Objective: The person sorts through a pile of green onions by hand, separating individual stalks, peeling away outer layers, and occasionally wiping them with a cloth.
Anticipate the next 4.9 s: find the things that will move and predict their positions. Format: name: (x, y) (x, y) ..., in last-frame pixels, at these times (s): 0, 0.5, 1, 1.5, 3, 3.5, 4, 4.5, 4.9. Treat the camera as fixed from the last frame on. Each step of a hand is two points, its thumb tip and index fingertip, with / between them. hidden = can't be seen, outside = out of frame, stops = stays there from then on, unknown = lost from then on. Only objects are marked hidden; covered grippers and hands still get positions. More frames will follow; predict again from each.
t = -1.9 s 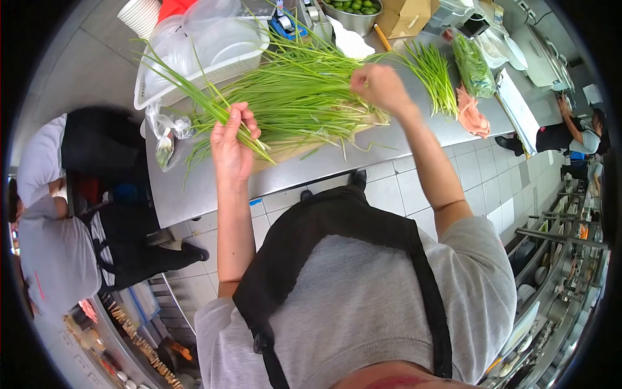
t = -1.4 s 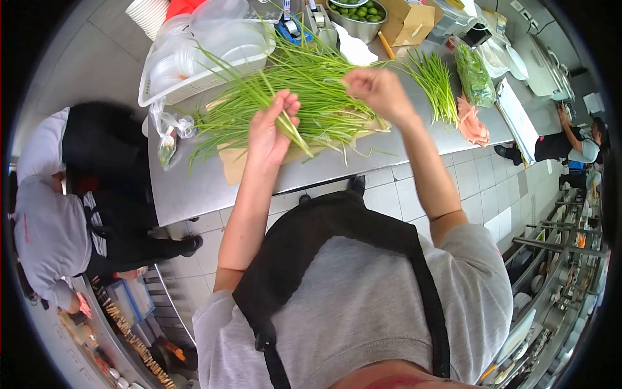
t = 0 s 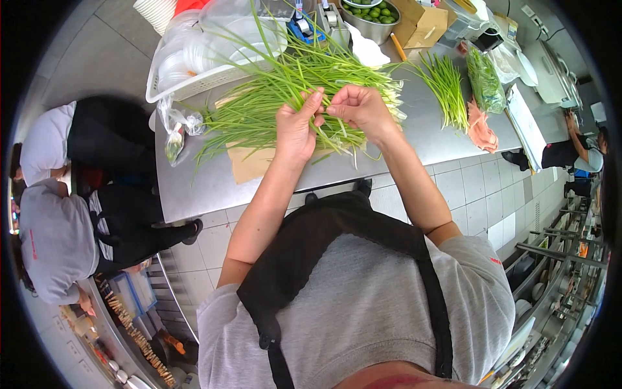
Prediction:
bunch of green onions: (290, 86) (256, 102) (262, 94) (261, 84) (276, 86) (322, 67) (324, 102) (468, 76) (450, 81)
left hand: (318, 91)/(317, 88) (264, 88)/(268, 83) (281, 88)/(287, 80) (286, 89)/(292, 87) (297, 96)/(305, 92) (317, 114)/(318, 105) (290, 75)/(299, 81) (215, 90)/(224, 93) (273, 112)/(275, 114)
right hand: (328, 107)/(334, 104) (346, 93)/(351, 94) (332, 112)/(336, 111) (350, 98)/(339, 86) (315, 96)/(321, 87) (335, 93)/(332, 103) (365, 120)/(371, 124) (463, 80)/(468, 87) (440, 92)/(465, 83)

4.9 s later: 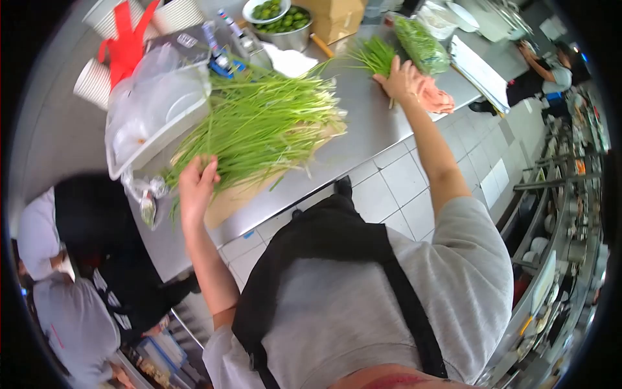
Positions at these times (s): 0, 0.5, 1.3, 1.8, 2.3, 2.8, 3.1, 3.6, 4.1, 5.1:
bunch of green onions: hidden hidden hidden (252, 92) (220, 102) (187, 128) (186, 134) (207, 135) (228, 127) (190, 134)
left hand: (213, 159)/(217, 160) (209, 145)/(189, 125) (270, 184)/(267, 162) (263, 152)/(264, 136) (241, 110)/(245, 102) (211, 122)/(218, 119) (198, 135)/(203, 130) (219, 142)/(227, 137) (237, 129)/(242, 122) (205, 141)/(208, 135)
right hand: (376, 74)/(399, 54) (304, 113)/(303, 109) (299, 126)/(299, 126) (292, 89)/(287, 88) (263, 120)/(261, 119) (297, 98)/(295, 95) (300, 127)/(295, 126) (300, 120)/(296, 120) (309, 70)/(307, 65) (296, 135)/(291, 132)

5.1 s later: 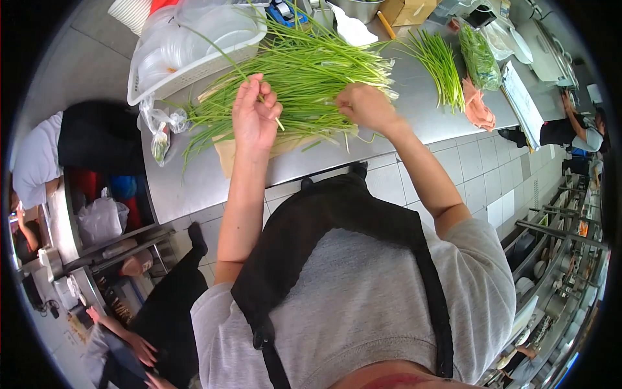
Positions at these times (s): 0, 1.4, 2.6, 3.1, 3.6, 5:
bunch of green onions: (238, 68) (256, 59) (320, 24) (275, 34) (273, 50) (315, 52)
left hand: (253, 79)/(258, 74) (272, 79)/(281, 76) (330, 54)/(327, 45) (302, 43)/(300, 48) (310, 52)/(310, 53) (322, 73)/(325, 72)
right hand: (347, 102)/(342, 98) (350, 94)/(345, 89) (353, 58)/(354, 60) (380, 75)/(379, 75) (347, 59)/(350, 62) (357, 80)/(358, 73)

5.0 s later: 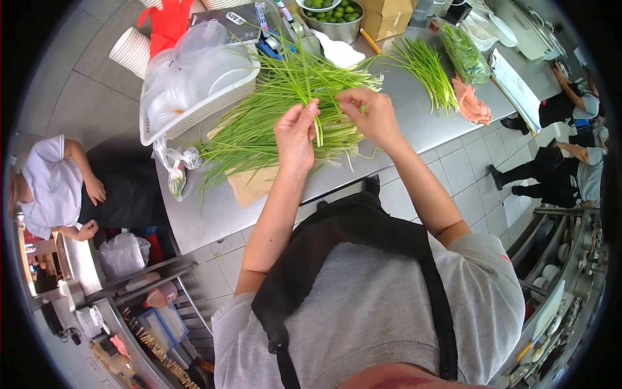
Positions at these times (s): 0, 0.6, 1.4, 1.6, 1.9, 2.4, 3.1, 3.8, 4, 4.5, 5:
bunch of green onions: (303, 83) (276, 117) (252, 142) (255, 143) (254, 134) (231, 117) (277, 85) (275, 85) (253, 84) (266, 78) (264, 84)
left hand: (312, 101)/(315, 99) (284, 123)/(287, 124) (271, 138)/(277, 134) (269, 141)/(276, 137) (269, 138)/(272, 132) (241, 126)/(234, 116) (303, 79)/(304, 82) (312, 88)/(308, 86) (291, 81)/(287, 81) (288, 79)/(280, 65) (288, 82)/(294, 78)
right hand: (346, 102)/(346, 95) (371, 66)/(372, 65) (340, 124)/(337, 122) (360, 62)/(356, 60) (379, 40)/(379, 36) (346, 92)/(345, 91) (337, 103)/(339, 102) (335, 104)/(338, 102) (358, 99)/(361, 96) (317, 112)/(314, 108) (322, 113)/(323, 110)

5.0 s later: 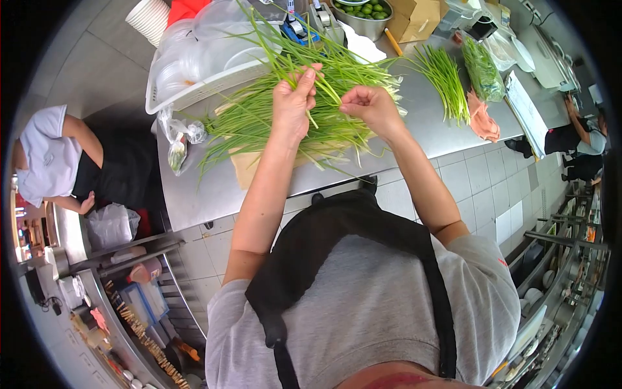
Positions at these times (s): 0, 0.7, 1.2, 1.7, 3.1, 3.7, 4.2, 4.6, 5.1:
bunch of green onions: (287, 66) (310, 76) (320, 68) (323, 76) (385, 97) (405, 99) (447, 72) hidden hidden
left hand: (312, 68)/(319, 65) (321, 81)/(331, 85) (344, 115)/(345, 105) (316, 79)/(316, 77) (351, 100)/(364, 83) (339, 56)/(338, 52) (343, 60)/(346, 51) (312, 68)/(308, 59) (319, 170)/(321, 145)
right hand: (341, 105)/(342, 102) (336, 87)/(347, 71) (333, 88)/(329, 90) (342, 88)/(341, 111) (420, 114)/(429, 134) (445, 113)/(444, 126) (434, 83)/(453, 70) (401, 84)/(403, 77) (355, 109)/(351, 109)

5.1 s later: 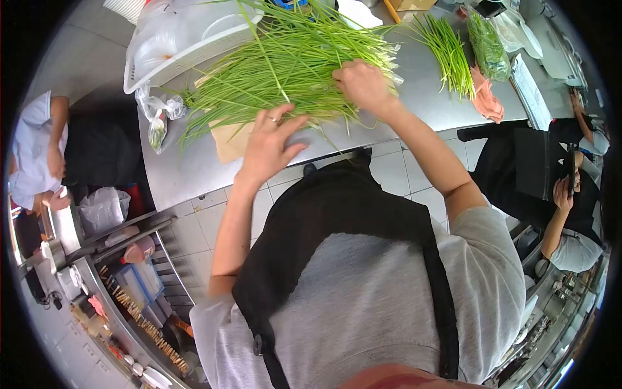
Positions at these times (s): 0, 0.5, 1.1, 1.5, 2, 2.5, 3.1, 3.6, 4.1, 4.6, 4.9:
small bunch of green onions: hidden hidden (350, 46) outside (292, 16) (206, 63) (327, 71) (300, 80) (264, 72) (280, 21) (273, 20)
left hand: (302, 143)/(304, 115) (313, 127)/(316, 101) (328, 112)/(337, 85) (335, 98)/(338, 76) (323, 23)/(326, 26) (219, 54)/(226, 53) (322, 109)/(333, 118) (309, 94)/(325, 94) (280, 79)/(294, 74) (319, 19)/(325, 15) (307, 26)/(317, 19)
right hand: (345, 76)/(340, 77) (370, 32)/(368, 32) (391, 64)/(391, 63) (425, 11)/(421, 7) (335, 48)/(335, 46) (383, 57)/(385, 47) (347, 92)/(343, 92) (344, 77)/(341, 76) (426, 3)/(426, 6) (338, 44)/(340, 36) (338, 42)/(339, 31)

